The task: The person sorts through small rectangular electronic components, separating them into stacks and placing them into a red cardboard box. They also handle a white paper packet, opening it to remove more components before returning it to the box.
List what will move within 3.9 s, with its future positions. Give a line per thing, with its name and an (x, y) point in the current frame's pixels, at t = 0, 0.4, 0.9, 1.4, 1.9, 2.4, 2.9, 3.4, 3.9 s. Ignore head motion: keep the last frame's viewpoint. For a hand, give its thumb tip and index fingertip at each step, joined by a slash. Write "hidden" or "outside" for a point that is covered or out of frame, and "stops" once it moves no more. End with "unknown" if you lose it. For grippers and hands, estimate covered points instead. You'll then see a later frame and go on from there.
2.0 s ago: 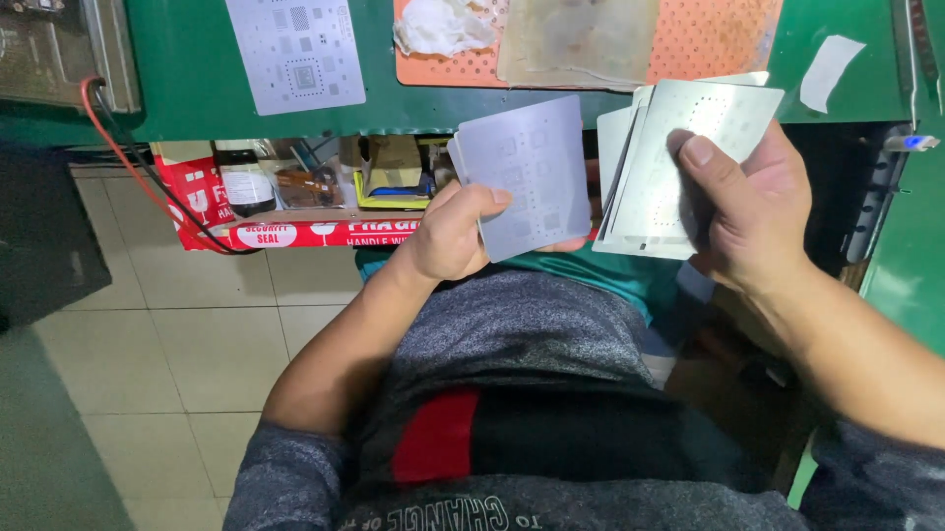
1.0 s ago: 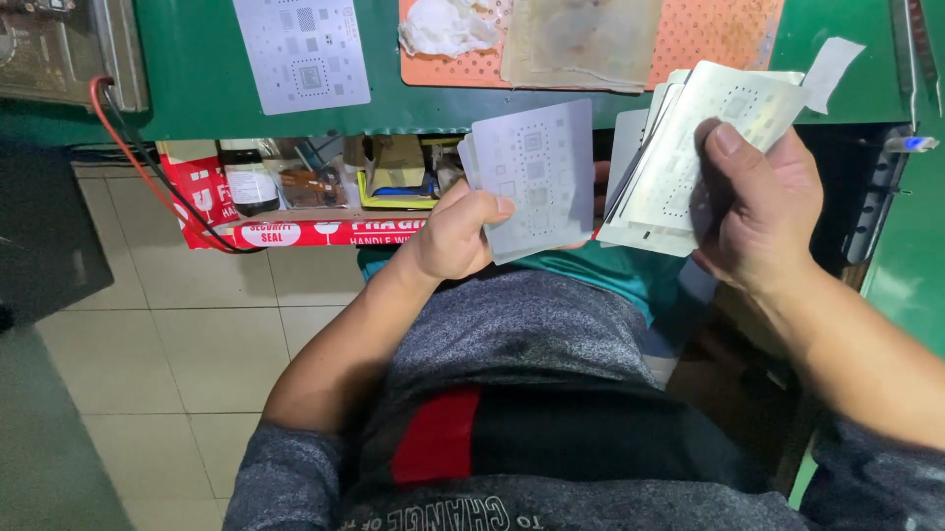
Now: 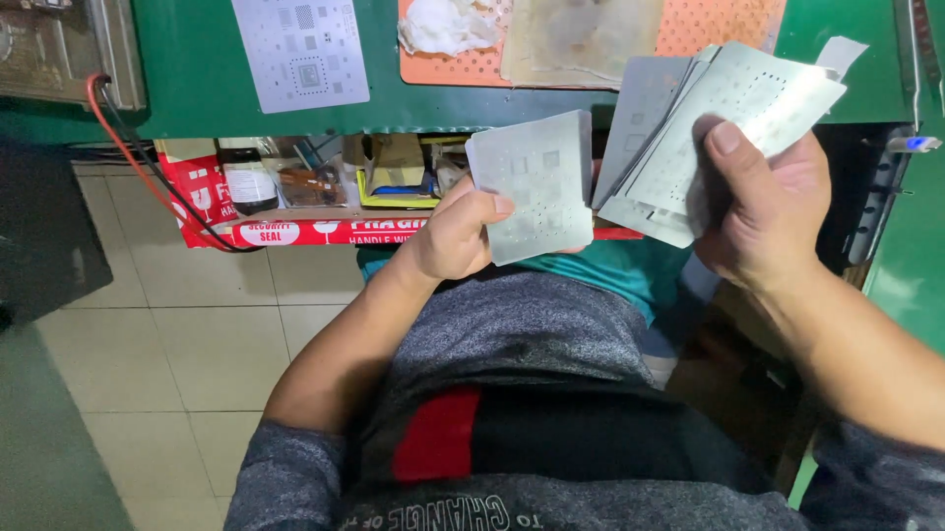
thick stack of metal stencils: (709, 143) (681, 170) (704, 144) (692, 155) (692, 155) (692, 155) (686, 164) (646, 190) (689, 156)
left hand: (508, 205)/(553, 160) (529, 188)/(552, 160) (508, 189)/(555, 152) (508, 191)/(559, 144) (506, 191)/(562, 145) (505, 187)/(562, 148) (533, 209)/(567, 162) (566, 211)/(570, 108) (509, 192)/(560, 141)
right hand: (720, 132)/(729, 93) (669, 161)/(683, 113) (711, 133)/(714, 93) (697, 139)/(705, 96) (696, 138)/(703, 97) (693, 141)/(702, 101) (687, 148)/(692, 104) (639, 184)/(634, 156) (699, 139)/(703, 89)

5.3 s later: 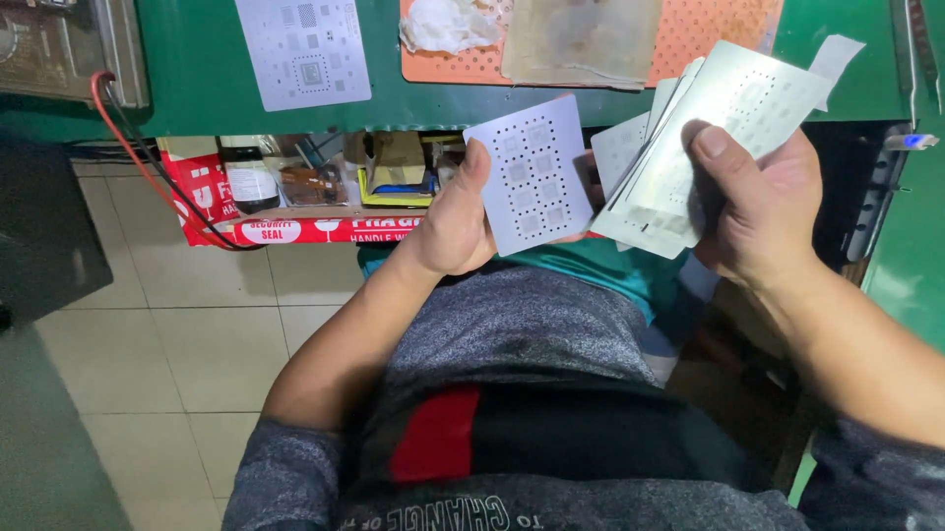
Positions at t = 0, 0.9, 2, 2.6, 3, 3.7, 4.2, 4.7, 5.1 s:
thick stack of metal stencils: (703, 148) (709, 154) (658, 179) (523, 172) (536, 168) (517, 161) (521, 152) (543, 149) (543, 149)
white pouch with clear front: hidden hidden hidden hidden hidden (518, 202) (513, 188) (511, 192) (515, 175)
left hand: (476, 153)/(567, 127) (541, 300)/(568, 247) (529, 221)/(517, 205) (367, 198)/(372, 168) (476, 204)/(476, 205) (476, 210)/(483, 213) (471, 196)/(470, 199) (476, 178)/(479, 165) (477, 186)/(480, 152)
right hand: (705, 135)/(710, 91) (738, 171)/(760, 79) (644, 180)/(646, 169) (570, 179)/(542, 157) (565, 178)/(561, 138) (557, 171)/(543, 136) (564, 177)/(553, 164) (560, 181)/(570, 178) (566, 169)/(572, 158)

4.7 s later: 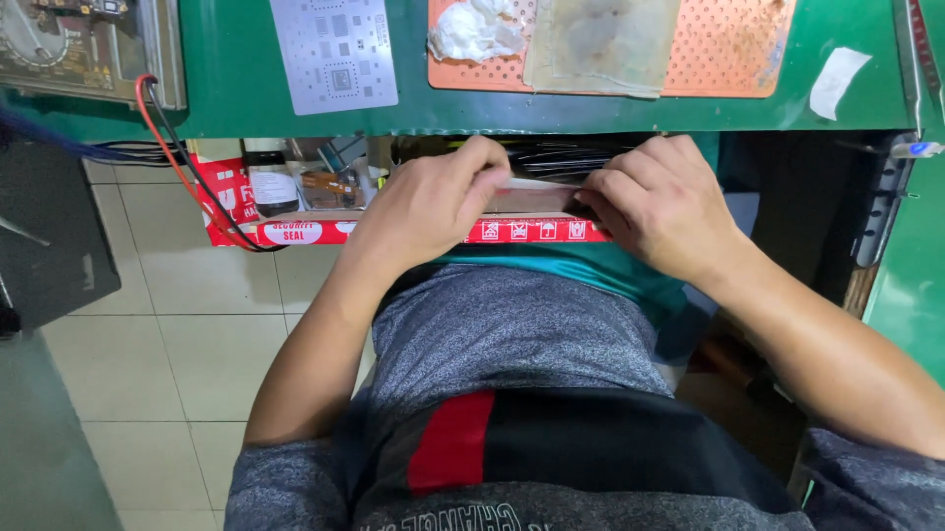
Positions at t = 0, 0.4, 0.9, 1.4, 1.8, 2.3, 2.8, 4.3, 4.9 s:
white pouch with clear front: (534, 195) (538, 178) (539, 170) (587, 162) (602, 198) (580, 228) (616, 221) (630, 233) (609, 231)
bunch of small metal plates: hidden hidden hidden (581, 193) (595, 220) (582, 228) hidden hidden (607, 235)
left hand: (503, 180)/(504, 168) (501, 189)/(505, 156) (511, 182)/(516, 155) (538, 192)/(542, 167) (561, 222)/(557, 198) (584, 213)/(596, 182) (637, 262)/(570, 253) (627, 269)/(648, 174) (632, 286)/(666, 166)
right hand: (582, 184)/(592, 181) (588, 173)/(594, 162) (604, 161)/(605, 166) (592, 239)/(603, 218) (643, 234)/(640, 213) (650, 266)/(630, 233) (641, 298)/(642, 281) (640, 244)/(634, 232) (649, 253)/(635, 234)

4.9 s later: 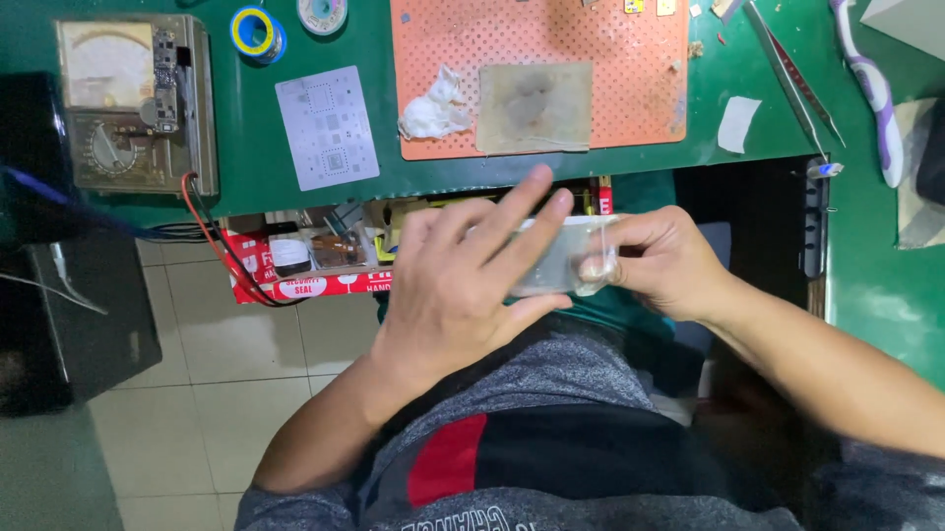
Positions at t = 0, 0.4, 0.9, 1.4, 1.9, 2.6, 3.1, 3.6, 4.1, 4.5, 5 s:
white pouch with clear front: (549, 257) (477, 250) (440, 278) (434, 269) (438, 261) (433, 249) (389, 247) (309, 237) (439, 256) (457, 268) (458, 265)
bunch of small metal plates: (546, 260) (471, 249) (443, 277) (434, 269) (441, 261) (447, 257) (450, 257) (509, 235) (493, 230) (505, 232) (501, 240)
left hand: (575, 302)/(564, 198) (517, 339)/(470, 138) (512, 348)/(479, 189) (441, 333)/(437, 190) (381, 295)/(429, 176) (351, 258)/(406, 176) (297, 257)/(342, 167) (241, 244)/(245, 174) (469, 231)/(477, 198) (470, 248)/(479, 210) (487, 250)/(486, 216)
right hand: (587, 273)/(577, 258) (542, 258)/(524, 250) (488, 272)/(486, 267) (482, 273)/(487, 272) (481, 271)/(487, 270) (474, 274)/(475, 274) (491, 278)/(495, 286) (545, 247)/(542, 263) (538, 244)/(542, 276) (544, 223)/(556, 214) (525, 248)/(542, 212)

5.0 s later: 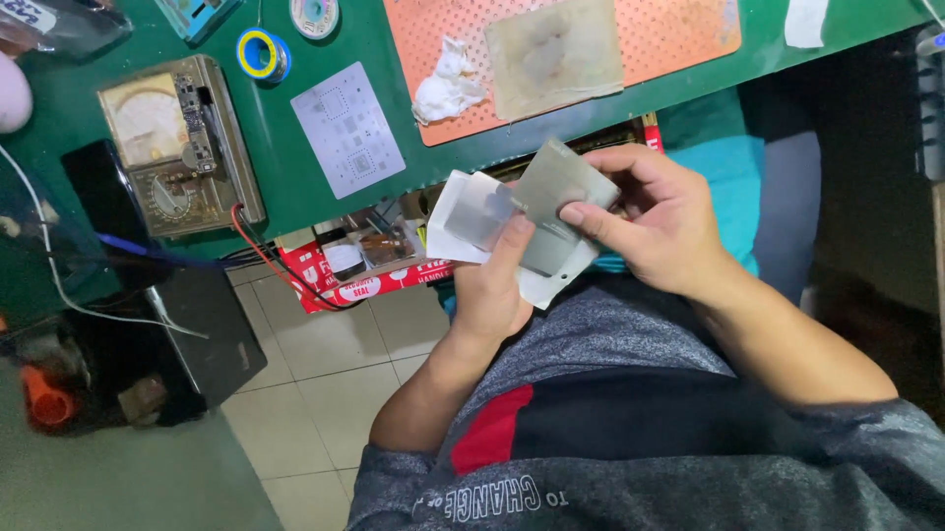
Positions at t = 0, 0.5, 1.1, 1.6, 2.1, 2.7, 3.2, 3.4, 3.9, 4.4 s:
white pouch with clear front: (499, 240) (508, 247) (505, 245) (500, 246) (502, 250) (433, 226) (450, 231) (455, 253) (420, 224) (436, 212)
bunch of small metal plates: (539, 207) (555, 213) (560, 205) (561, 204) (564, 203) (584, 209) (563, 233) (560, 235) (558, 243) (541, 270)
left hand: (526, 220)/(519, 184) (536, 233)/(535, 199) (532, 219)/(524, 180) (533, 217)/(519, 174) (519, 207)/(529, 181) (375, 207)/(412, 152) (459, 264)/(481, 138) (481, 276)/(493, 165) (354, 219)/(405, 137) (390, 203)/(448, 125)
right hand: (565, 210)/(577, 167) (578, 216)/(587, 191) (572, 212)/(580, 194) (573, 214)/(581, 193) (578, 217)/(582, 196) (578, 213)/(583, 191) (534, 252)/(537, 226) (532, 253)/(536, 230) (534, 262)/(541, 244) (534, 289)/(531, 278)

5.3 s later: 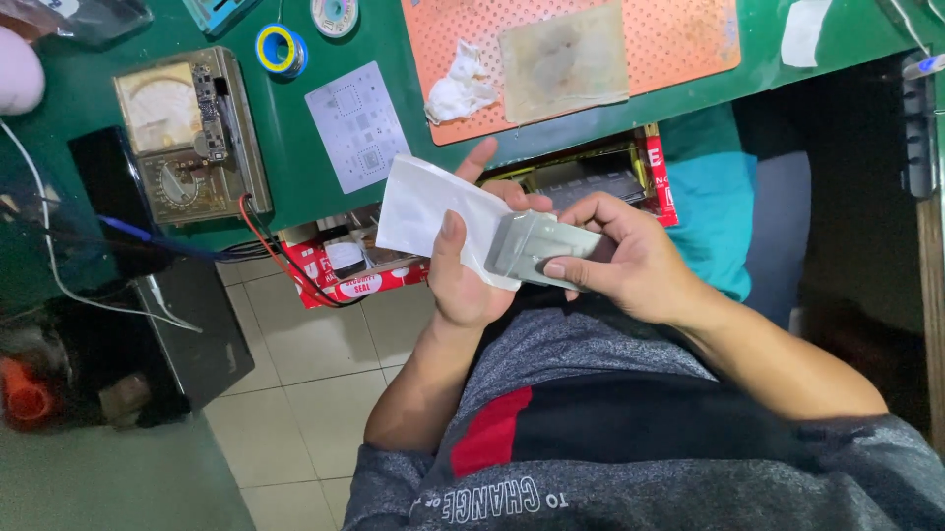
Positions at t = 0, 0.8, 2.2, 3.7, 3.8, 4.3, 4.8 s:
thick stack of metal stencils: (602, 183) (602, 183) (602, 183) (602, 183) (593, 183) (573, 179) (567, 173)
white pouch with clear front: (449, 221) (462, 209) (574, 188) (713, 200) (745, 175) (695, 231) (672, 200)
bunch of small metal plates: (546, 251) (546, 236) (567, 197) hidden hidden (682, 243) hidden
left hand: (451, 212)/(488, 144) (522, 228)/(483, 153) (440, 259)/(482, 144) (562, 216)/(578, 176) (566, 215)/(581, 192) (520, 216)/(542, 187) (510, 180)/(527, 172)
right hand: (550, 270)/(556, 235) (557, 255)/(577, 207) (648, 247)/(659, 231) (792, 177)/(793, 181) (791, 194)/(820, 198) (728, 199)/(755, 193) (729, 184)/(736, 161)

